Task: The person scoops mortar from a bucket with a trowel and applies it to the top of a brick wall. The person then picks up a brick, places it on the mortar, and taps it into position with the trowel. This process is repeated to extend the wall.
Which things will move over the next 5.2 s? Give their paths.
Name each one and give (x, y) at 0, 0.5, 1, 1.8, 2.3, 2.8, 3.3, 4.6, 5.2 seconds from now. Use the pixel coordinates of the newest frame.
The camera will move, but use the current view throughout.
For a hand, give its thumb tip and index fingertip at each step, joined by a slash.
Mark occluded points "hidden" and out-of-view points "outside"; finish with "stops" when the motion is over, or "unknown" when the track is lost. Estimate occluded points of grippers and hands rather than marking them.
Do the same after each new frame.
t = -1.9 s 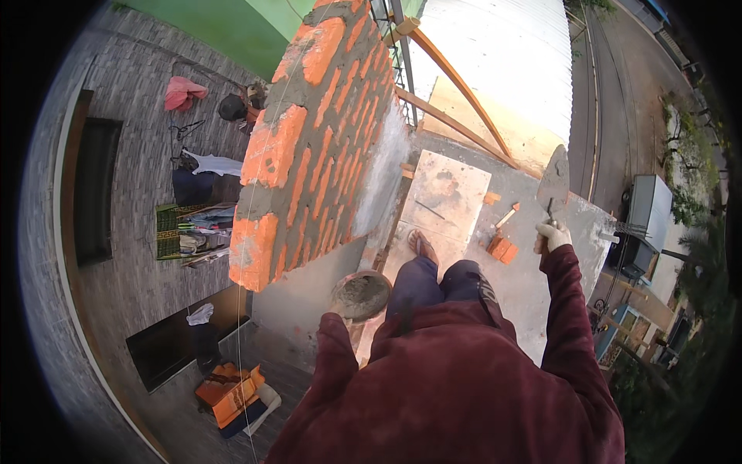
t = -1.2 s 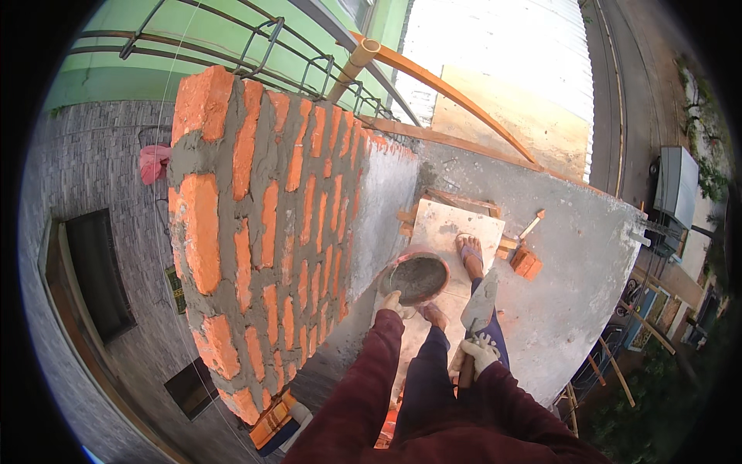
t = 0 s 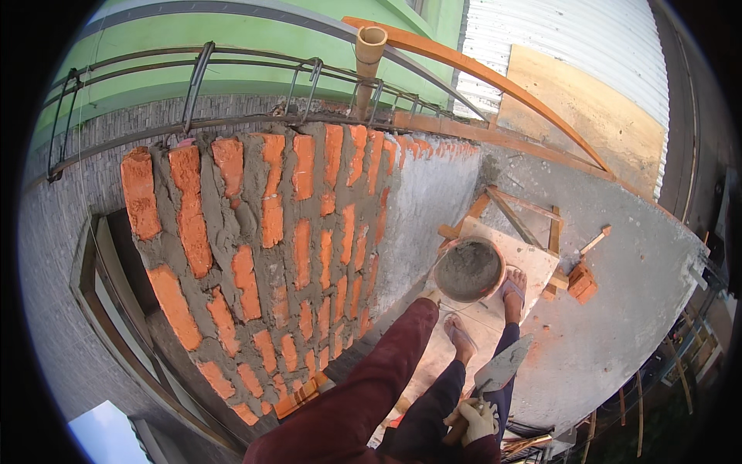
metal trowel with wooden handle: (492, 377) (493, 335) (503, 243) (488, 268) (484, 273) (484, 294) (485, 297) (102, 302) (155, 283)
left hand: (436, 288)/(437, 295) (439, 358)/(432, 342) (440, 408)/(433, 390) (441, 410)/(436, 395) (440, 408)/(435, 394) (433, 404)/(429, 389) (463, 331)/(463, 329) (385, 402)/(393, 404) (389, 405)/(398, 404)
right hand: (462, 406)/(463, 406) (483, 375)/(493, 366) (512, 269)/(515, 259) (482, 291)/(488, 281) (485, 294)/(489, 287) (491, 322)/(497, 319) (488, 328)/(496, 322) (114, 315)/(117, 315) (172, 322)/(210, 326)

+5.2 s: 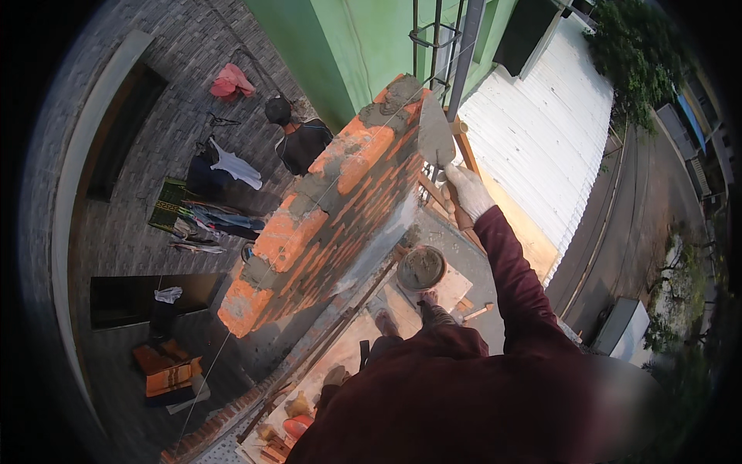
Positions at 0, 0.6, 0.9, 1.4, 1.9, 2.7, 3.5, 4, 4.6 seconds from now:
metal trowel with wooden handle: (437, 145) (449, 253) (433, 256) (436, 281) (427, 293) (463, 248) (417, 80) (376, 159) (364, 181)
left hand: (344, 364)/(349, 366) (390, 351)/(383, 347) (407, 286)/(387, 271) (407, 274)/(404, 278) (412, 280)/(409, 286) (363, 321)/(361, 323) (349, 388)/(354, 389) (347, 345)/(352, 346) (357, 362)/(361, 366)
right hand: (448, 163)/(439, 179) (462, 274)/(463, 269) (438, 267)/(439, 264) (445, 298)/(445, 294) (430, 308)/(430, 307) (504, 268)/(496, 259) (470, 111)/(468, 97) (411, 167)/(422, 169) (384, 172)/(398, 186)

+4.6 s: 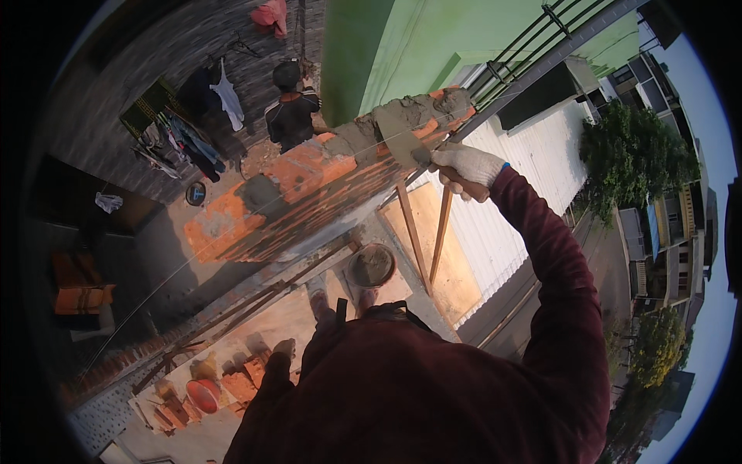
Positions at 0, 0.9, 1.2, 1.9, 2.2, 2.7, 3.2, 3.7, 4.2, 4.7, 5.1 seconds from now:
metal trowel with wooden handle: (413, 151) (387, 255) (379, 275) (375, 291) (372, 288) (386, 282) (464, 157) (477, 85) (475, 114) (457, 117) (484, 116)
left hand: (292, 335)/(294, 341) (351, 257)/(340, 249) (358, 263)/(357, 260) (365, 272)/(365, 268) (360, 270)/(358, 266) (337, 263)/(333, 263) (294, 303)/(289, 300) (276, 343)/(277, 341) (295, 305)/(293, 301) (285, 343)/(285, 346) (280, 327)/(281, 326)
right hand: (437, 151)/(437, 168) (388, 263)/(389, 263) (388, 292)/(388, 288) (371, 305)/(372, 305) (369, 304)/(370, 304) (399, 304)/(399, 301) (504, 188)/(496, 178) (507, 116)/(504, 106) (498, 131)/(502, 134) (485, 135)/(480, 129) (505, 131)/(510, 141)

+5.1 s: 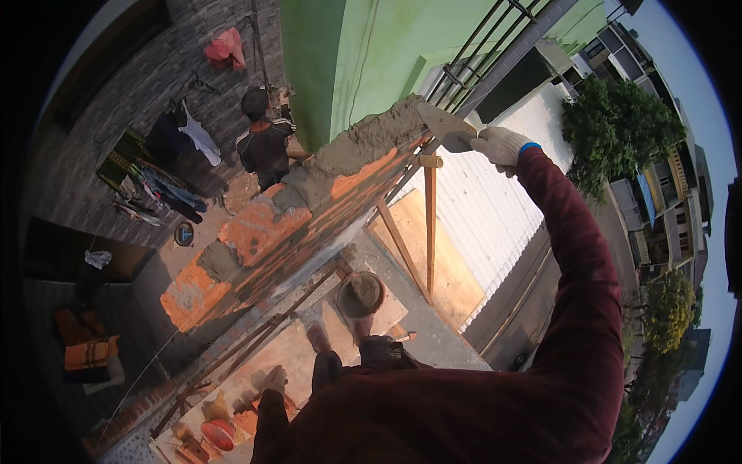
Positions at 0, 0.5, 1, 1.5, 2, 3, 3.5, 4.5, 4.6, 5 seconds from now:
metal trowel with wooden handle: (450, 129) (397, 150) (425, 75) (370, 115) (459, 166) (386, 294) (367, 295) (359, 306) stops
left hand: (278, 366)/(280, 364) (288, 364)/(289, 362) (284, 369)/(286, 367) (286, 377)/(287, 374) (273, 379)/(276, 380) (336, 387)/(325, 370) (327, 387)/(318, 375) (323, 386)/(317, 376) stops
right hand: (476, 143)/(483, 152) (432, 154)/(436, 177) (461, 101)/(466, 94) (414, 123)/(415, 118) (466, 189)/(459, 203) (397, 308)/(398, 306) (373, 310)/(375, 309) (359, 319)/(361, 319) (357, 320)/(359, 320) (354, 324)/(355, 323)

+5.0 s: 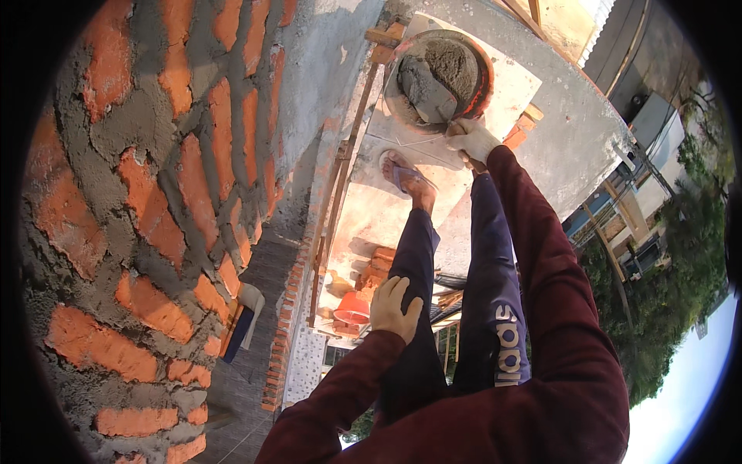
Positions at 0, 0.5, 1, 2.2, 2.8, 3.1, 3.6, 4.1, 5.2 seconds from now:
metal trowel with wooden handle: (436, 107) (554, 201) hidden hidden hidden hidden hidden hidden hidden
left hand: (418, 301)/(406, 281) (420, 282)/(403, 261) (366, 295)/(346, 279) (379, 282)/(377, 268) (369, 290)/(366, 269) (375, 290)/(374, 270) (327, 333)/(323, 316) (339, 304)/(339, 287) (352, 300)/(360, 296)
right hand: (450, 144)/(451, 139) (609, 293)/(598, 256) unknown

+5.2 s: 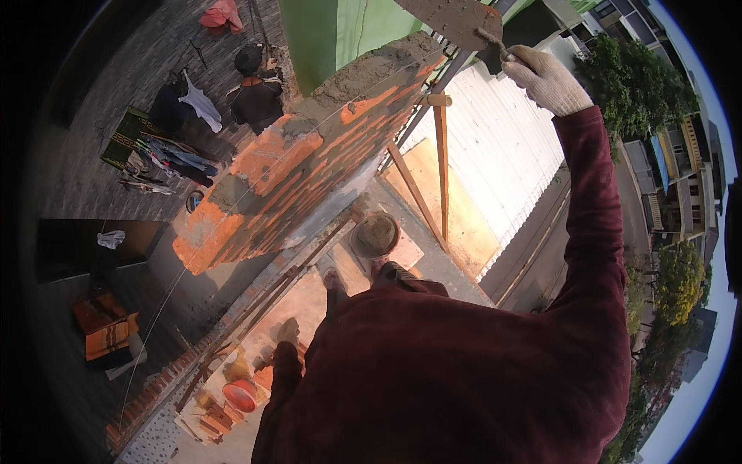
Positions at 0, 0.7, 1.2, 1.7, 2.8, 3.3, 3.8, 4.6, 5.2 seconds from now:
metal trowel with wooden handle: (470, 26) (407, 93) (441, 149) (395, 213) (353, 298) (335, 278) (406, 219) (471, 290) (448, 324)
red clay brick: hidden hidden (289, 360) (289, 360) (302, 356) (321, 324) (354, 255) (393, 35) (398, 47)
left hand: (292, 319)/(296, 321) (291, 351)/(288, 347) (311, 344)/(308, 344) (329, 378)/(317, 379) (298, 362)/(296, 349) (286, 325)/(320, 304) (366, 281)/(328, 237) (402, 49)/(393, 3) (410, 62)/(399, 17)
right hand: (499, 68)/(501, 61) (422, 115)/(423, 109) (442, 165)/(439, 169) (400, 231)/(405, 236) (367, 317)/(370, 313) (332, 324)/(326, 303) (370, 261)/(380, 249) (462, 289)/(464, 291) (440, 325)/(440, 325)

